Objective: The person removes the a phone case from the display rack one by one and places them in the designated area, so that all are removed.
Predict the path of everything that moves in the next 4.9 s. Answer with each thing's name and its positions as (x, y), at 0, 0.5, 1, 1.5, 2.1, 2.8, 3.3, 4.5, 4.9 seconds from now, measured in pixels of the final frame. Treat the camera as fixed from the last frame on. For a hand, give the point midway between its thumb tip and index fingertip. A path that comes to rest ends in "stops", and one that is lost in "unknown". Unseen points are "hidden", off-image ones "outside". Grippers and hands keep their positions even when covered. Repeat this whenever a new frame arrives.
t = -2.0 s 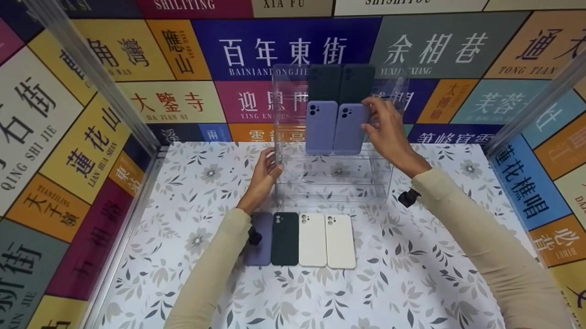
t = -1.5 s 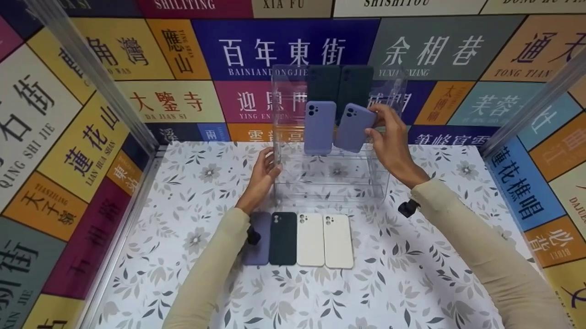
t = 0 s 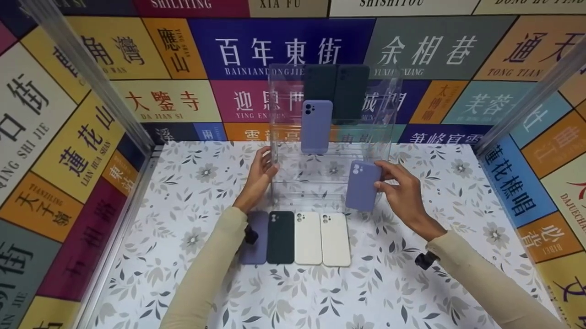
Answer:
purple phone case: (363, 186) (367, 207) (369, 226) (365, 236) (363, 238) (360, 239) (354, 239) stops
right hand: (380, 169) (385, 188) (385, 204) (378, 212) (374, 215) (371, 218) (368, 214) (374, 156) (359, 141)

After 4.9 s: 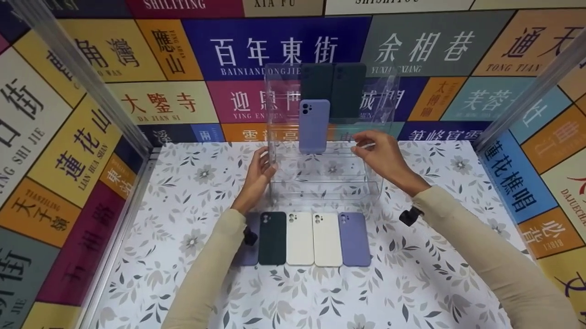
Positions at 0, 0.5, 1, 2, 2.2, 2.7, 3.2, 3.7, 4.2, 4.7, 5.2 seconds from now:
purple phone case: (314, 126) (314, 126) (314, 126) (315, 130) (319, 124) (335, 139) (350, 165) (366, 186) (379, 204) (385, 226) (384, 238)
right hand: (357, 140) (341, 123) (331, 106) (332, 112) (338, 109) (354, 123) (369, 148) (385, 169) (399, 186) (403, 202) (397, 211)

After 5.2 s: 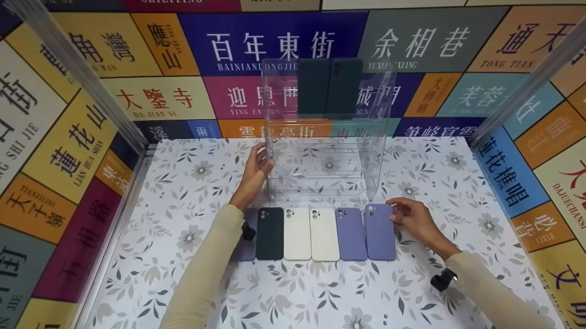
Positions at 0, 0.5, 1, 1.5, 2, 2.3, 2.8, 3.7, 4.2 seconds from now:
right hand: (393, 206) (390, 208) (393, 200) (398, 166) (392, 132) (385, 119) (373, 99) (363, 71) (361, 68)

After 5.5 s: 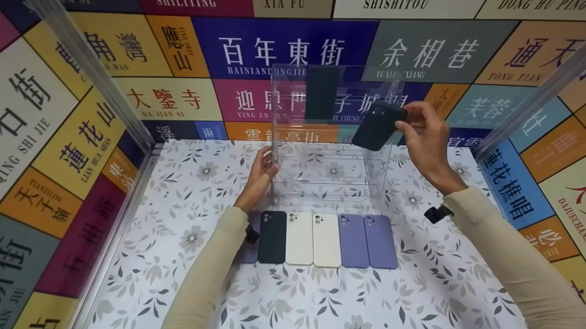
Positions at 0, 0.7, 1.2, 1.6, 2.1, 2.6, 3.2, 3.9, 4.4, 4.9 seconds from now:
dark green phone case: (378, 126) (384, 170) (392, 198) (405, 212) (415, 227) (413, 242) (408, 243) (402, 242) stops
right hand: (405, 111) (409, 157) (417, 185) (430, 198) (437, 204) (428, 213) (419, 216) (413, 216) (414, 209) (422, 178)

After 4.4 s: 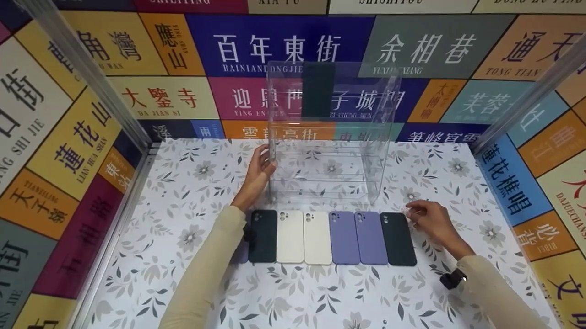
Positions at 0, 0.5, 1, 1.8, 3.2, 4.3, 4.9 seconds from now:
dark green phone case: (318, 91) (318, 91) (318, 91) (318, 91) (319, 91) (333, 90) (356, 125)
right hand: (412, 206) (419, 174) (413, 145) (381, 116) (337, 69) (355, 70) (379, 107)

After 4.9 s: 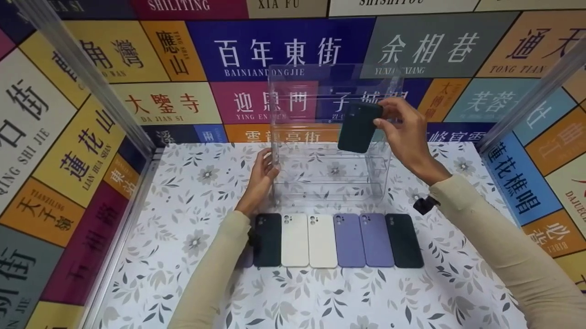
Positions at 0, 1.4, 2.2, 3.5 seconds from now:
dark green phone case: (359, 127) (397, 191) (430, 213) (434, 237)
right hand: (382, 108) (422, 174) (452, 193) (446, 212)

